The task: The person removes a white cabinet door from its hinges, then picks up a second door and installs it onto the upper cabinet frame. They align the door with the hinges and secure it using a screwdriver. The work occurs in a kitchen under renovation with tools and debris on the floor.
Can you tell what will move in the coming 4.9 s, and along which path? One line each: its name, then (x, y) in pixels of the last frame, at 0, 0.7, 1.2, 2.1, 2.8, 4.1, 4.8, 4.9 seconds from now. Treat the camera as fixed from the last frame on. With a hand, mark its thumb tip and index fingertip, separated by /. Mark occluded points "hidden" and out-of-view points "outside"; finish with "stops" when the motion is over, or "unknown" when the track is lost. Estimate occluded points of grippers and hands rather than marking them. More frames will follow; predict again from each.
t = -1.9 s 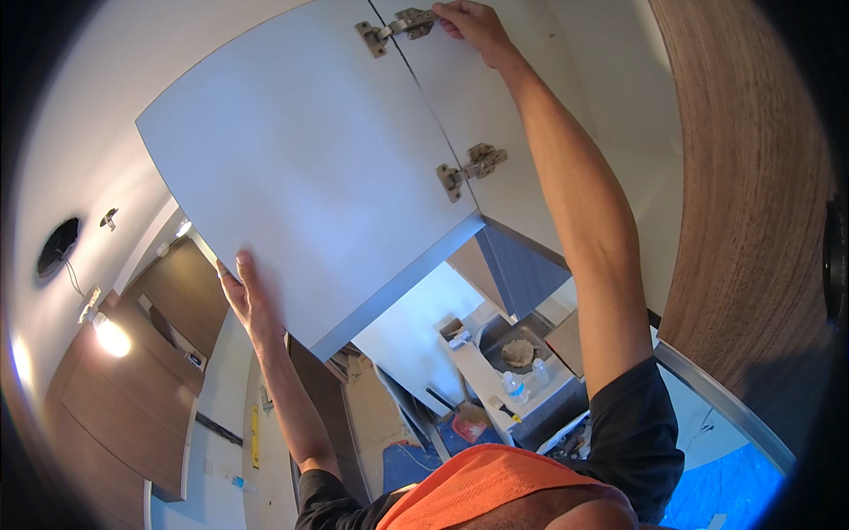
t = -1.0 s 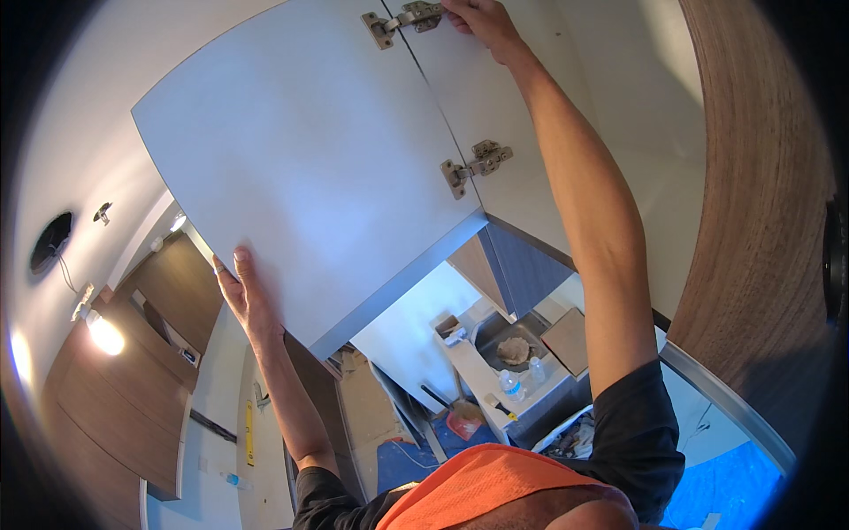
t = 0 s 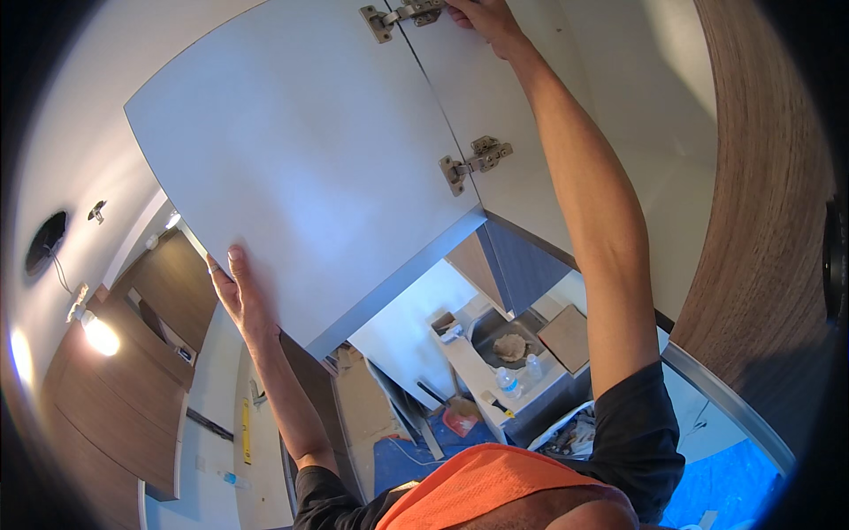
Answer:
white and wood-grain cabinet door with hinges: (305, 159) (305, 161) (304, 162) (306, 162) (304, 163) (299, 204) (254, 262) (252, 270)
left hand: (231, 246)/(217, 235) (232, 246)/(217, 237) (231, 246)/(214, 239) (231, 244)/(217, 233) (231, 245)/(220, 232) (233, 237)/(232, 231) (216, 333)/(203, 316) (219, 356)/(207, 337)

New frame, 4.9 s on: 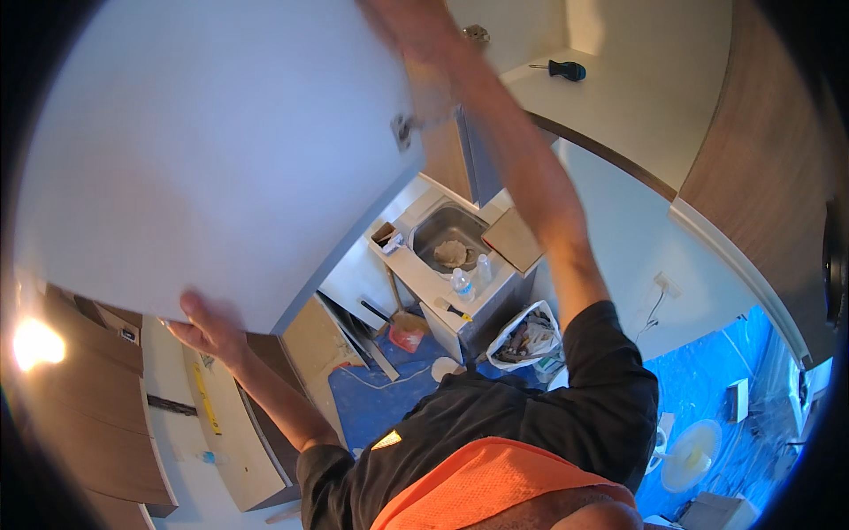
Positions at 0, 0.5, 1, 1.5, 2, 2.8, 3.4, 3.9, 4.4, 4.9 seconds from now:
white and wood-grain cabinet door with hinges: (223, 159) (306, 283) (376, 290) (393, 307) (403, 337) (438, 355) (455, 387) (445, 393) (442, 406) (438, 404)
left hand: (180, 298)/(159, 280) (278, 372)/(263, 354) (336, 343)/(333, 324) (362, 347)/(362, 332) (332, 357)/(323, 347) (408, 366)/(394, 348) (432, 409)/(431, 396) (428, 417)/(427, 406) (422, 415)/(422, 406) (429, 415)/(428, 407)
right hand: outside (387, 248)/(395, 211) (459, 298)/(476, 262) (468, 314)/(490, 282) (448, 335)/(462, 306) (467, 355)/(472, 332) (501, 386)/(498, 370) (488, 396)/(483, 372) (498, 392)/(498, 374) (467, 368)/(458, 349)

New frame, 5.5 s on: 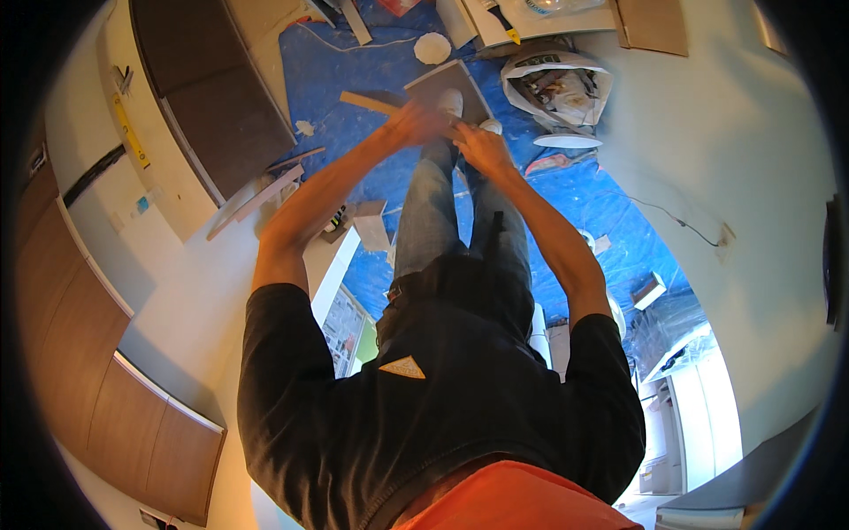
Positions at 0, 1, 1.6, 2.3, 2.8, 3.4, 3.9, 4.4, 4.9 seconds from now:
white and wood-grain cabinet door with hinges: (405, 114) (433, 78) (440, 85) (431, 89) (433, 87) (441, 85) (426, 86) (429, 90) (435, 85)
left hand: (435, 128)/(442, 122) (450, 93)/(461, 84) (452, 94)/(460, 87) (444, 103)/(453, 96) (359, 149)/(358, 136) (374, 124)/(373, 115) (356, 149)/(354, 145) (395, 38)/(397, 30) (448, 16)/(459, 11)
right hand: (455, 144)/(454, 124) (468, 103)/(470, 92) (469, 105)/(471, 95) (456, 107)/(463, 96) (444, 93)/(453, 82) (453, 86)/(468, 70) (443, 95)/(451, 84) (440, 104)/(444, 93) (442, 113)/(444, 97)

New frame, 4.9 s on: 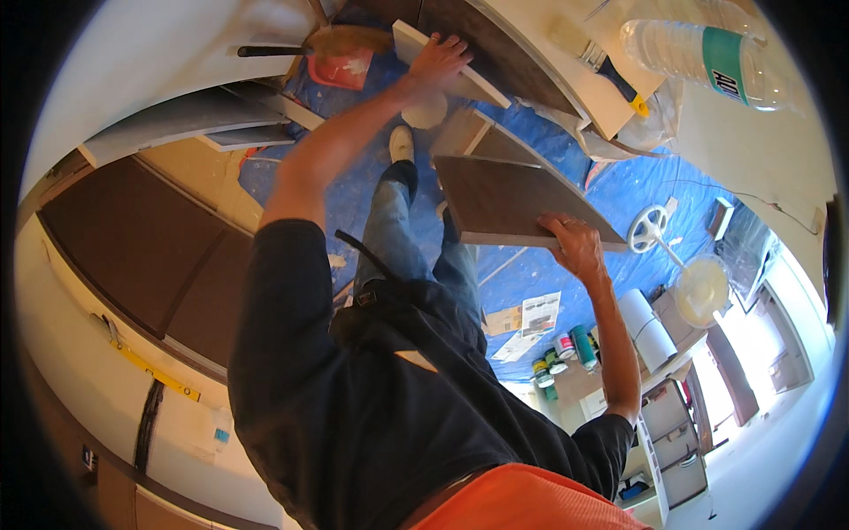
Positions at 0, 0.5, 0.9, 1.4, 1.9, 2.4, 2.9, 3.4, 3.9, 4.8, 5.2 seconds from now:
white and wood-grain cabinet door with hinges: (517, 201) (517, 201) (501, 195) (390, 82) (459, 199) (584, 332) (608, 344) (597, 322) (592, 286) (585, 250) (591, 259)
plain white shelf panel: (448, 66) (389, 99) (336, 158) (317, 222) (326, 225) (333, 191) (347, 254) (390, 293) (435, 314) (449, 307) (452, 299)
left hand: (452, 69)/(463, 55) (379, 112)/(396, 102) (317, 192)/(315, 176) (303, 259)/(297, 247) (310, 251)/(301, 241) (303, 224)/(293, 204) (311, 276)/(299, 263) (359, 324)/(349, 314) (419, 350)/(407, 344) (447, 355)/(433, 353) (440, 348)/(427, 341)
right hand: (549, 241)/(544, 220) (553, 238)/(544, 215) (553, 232)/(551, 207) (464, 134)/(465, 99) (494, 242)/(491, 214) (576, 364)/(584, 363) (601, 353)/(602, 356) (594, 326)/(598, 327) (591, 288)/(594, 288) (582, 250)/(583, 248) (582, 268)/(584, 264)

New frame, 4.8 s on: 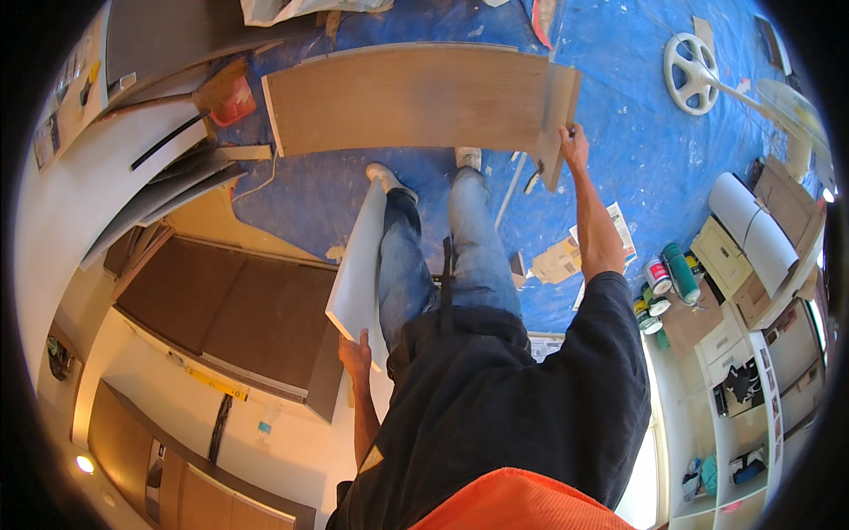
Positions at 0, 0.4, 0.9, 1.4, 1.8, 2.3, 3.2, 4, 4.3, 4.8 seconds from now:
white and wood-grain cabinet door with hinges: (557, 122) (541, 127) (501, 146) (501, 146) (501, 146) (501, 146) hidden hidden hidden hidden
plain white shelf panel: (358, 272) (358, 261) (350, 273) (328, 293) (244, 326) (160, 309) hidden hidden hidden hidden
left hand: (364, 330)/(349, 330) (356, 323)/(341, 317) (332, 342)/(322, 335) (311, 379)/(300, 376) (289, 395)/(282, 390) (247, 359)/(244, 334) (127, 426)/(95, 410) unknown
right hand: (561, 126)/(569, 123) (547, 150)/(554, 143) (371, 233)/(374, 234) (340, 262)/(329, 278) (256, 269)/(255, 268) (166, 338)/(156, 311) unknown

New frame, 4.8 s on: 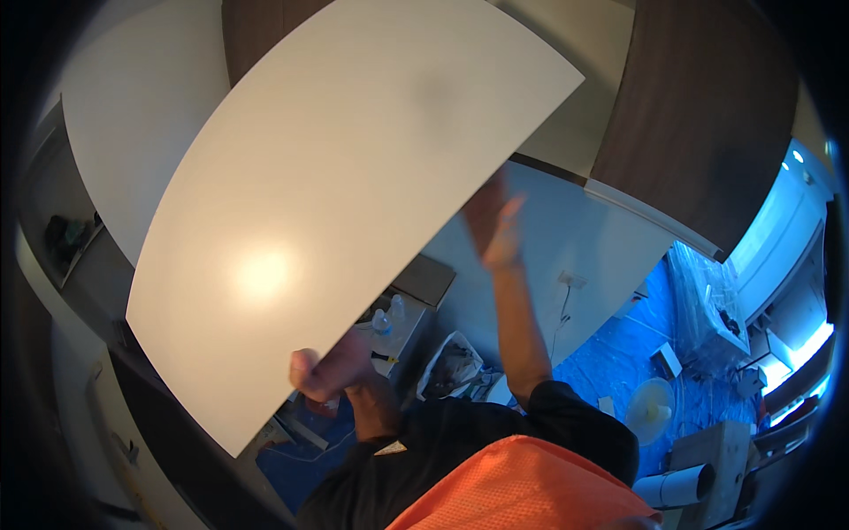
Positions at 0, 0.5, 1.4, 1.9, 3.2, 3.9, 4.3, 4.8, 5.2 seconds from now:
plain white shelf panel: (338, 199) (305, 180) (483, 178) (519, 157) (643, 71) (667, 93) (717, 100) (643, 45) (635, 43)
wood-grain cabinet door with metal edge handle: (696, 119) (704, 133) (788, 316) (790, 307) (796, 262) stops
left hand: (297, 372)/(277, 314) (236, 342)/(218, 286) (276, 264)/(288, 207) (373, 186)/(390, 145) (623, 27)/(625, 30) (595, 2)/(600, 7) outside outside outside/(593, 2)
right hand: (521, 215)/(488, 146) (639, 174)/(623, 136) (764, 434)/(764, 417) (777, 337)/(797, 327) (728, 210)/(737, 195) (730, 149)/(734, 137) (737, 127)/(745, 118) (729, 109)/(734, 95) (729, 113)/(733, 100)

